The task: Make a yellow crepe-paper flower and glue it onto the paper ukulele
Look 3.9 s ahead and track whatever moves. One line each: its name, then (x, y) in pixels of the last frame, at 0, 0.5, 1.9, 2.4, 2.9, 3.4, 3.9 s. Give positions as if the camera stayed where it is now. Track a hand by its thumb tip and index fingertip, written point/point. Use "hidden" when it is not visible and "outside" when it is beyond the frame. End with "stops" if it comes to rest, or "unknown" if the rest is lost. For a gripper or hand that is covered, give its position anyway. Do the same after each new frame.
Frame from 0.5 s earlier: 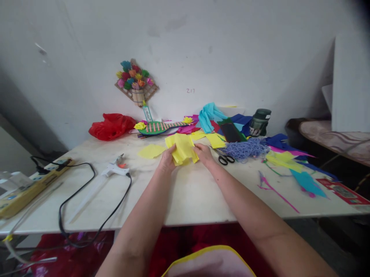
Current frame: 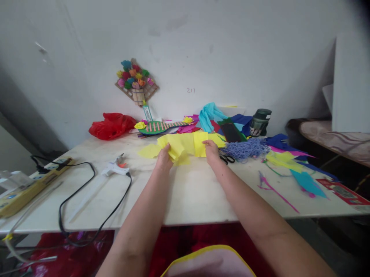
yellow crepe-paper strip: (185, 145) (187, 146) (194, 144) (199, 146) (193, 151) (192, 154) (192, 154)
left hand: (171, 143)/(172, 140) (171, 143)/(172, 140) (175, 146)/(173, 144) (173, 147)/(172, 147) (173, 146)/(171, 152) (161, 146)/(161, 146) (162, 154)/(159, 149)
right hand: (204, 146)/(201, 140) (198, 143)/(205, 143) (229, 142)/(229, 137) (238, 143)/(239, 138) (194, 147)/(191, 140) (189, 157)/(189, 152) (190, 157)/(190, 151)

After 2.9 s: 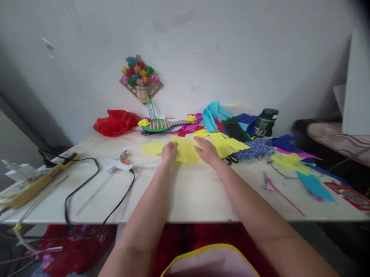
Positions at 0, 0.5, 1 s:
left hand: (177, 144)/(175, 150) (164, 143)/(165, 144) (165, 152)/(162, 147)
right hand: (197, 145)/(195, 138) (192, 156)/(192, 150) (193, 156)/(193, 150)

